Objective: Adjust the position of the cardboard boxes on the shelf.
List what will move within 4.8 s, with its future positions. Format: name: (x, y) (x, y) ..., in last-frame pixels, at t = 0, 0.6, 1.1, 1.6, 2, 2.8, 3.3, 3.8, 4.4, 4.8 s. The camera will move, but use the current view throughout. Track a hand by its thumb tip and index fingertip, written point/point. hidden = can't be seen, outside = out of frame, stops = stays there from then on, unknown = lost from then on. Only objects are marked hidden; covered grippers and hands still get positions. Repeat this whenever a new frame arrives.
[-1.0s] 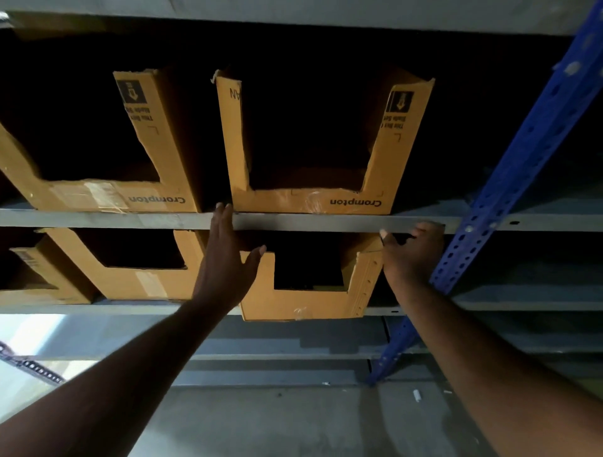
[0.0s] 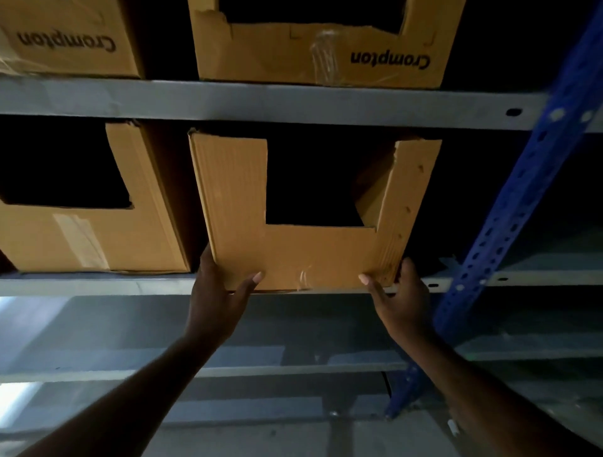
plain stapled cardboard box with cutout: (313, 217) (307, 209) (305, 205) (307, 202) (307, 199) (321, 197) (256, 205) stops
plain taped cardboard box with cutout: (85, 200) (85, 200) (85, 200) (85, 200) (85, 200) (85, 200) (85, 200) (72, 202) (84, 198) (78, 202)
left hand: (261, 276)/(221, 239) (249, 278)/(215, 245) (247, 276)/(221, 257) (246, 272)/(223, 264) (245, 275)/(221, 263) (243, 285)/(222, 256) outside (17, 259)/outside (39, 267)/(15, 241) (34, 275)/(12, 243)
right hand: (360, 279)/(385, 272) (352, 280)/(385, 265) (357, 276)/(385, 264) (350, 274)/(384, 266) (351, 265)/(381, 263) (349, 271)/(394, 258) (86, 285)/(67, 231) (75, 247)/(64, 215) (101, 266)/(80, 211) (54, 251)/(80, 201)

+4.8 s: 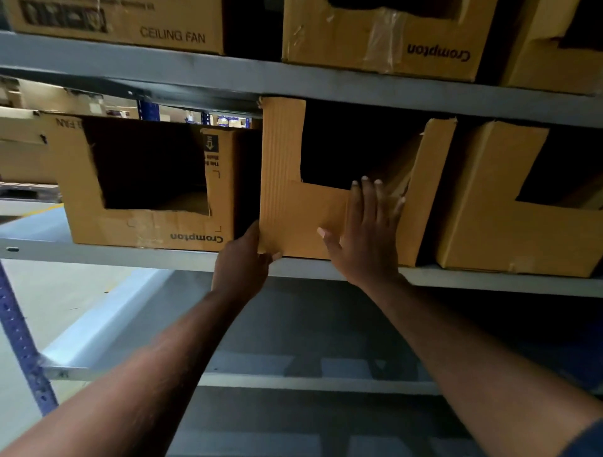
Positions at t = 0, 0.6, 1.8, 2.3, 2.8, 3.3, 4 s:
small Crompton cardboard box with cutout: (149, 183) (149, 183) (166, 185) (160, 185) (156, 184) (152, 184) (142, 185)
left hand: (278, 252)/(263, 222) (278, 255)/(260, 222) (111, 221)/(84, 209) (104, 222)/(82, 207) (100, 232)/(79, 209) (113, 243)/(74, 203) (109, 265)/(58, 224)
right hand: (321, 226)/(359, 182) (315, 266)/(343, 230) (194, 247)/(229, 208) (193, 253)/(226, 209) (199, 255)/(234, 215) (198, 254)/(237, 214) (202, 258)/(231, 225)

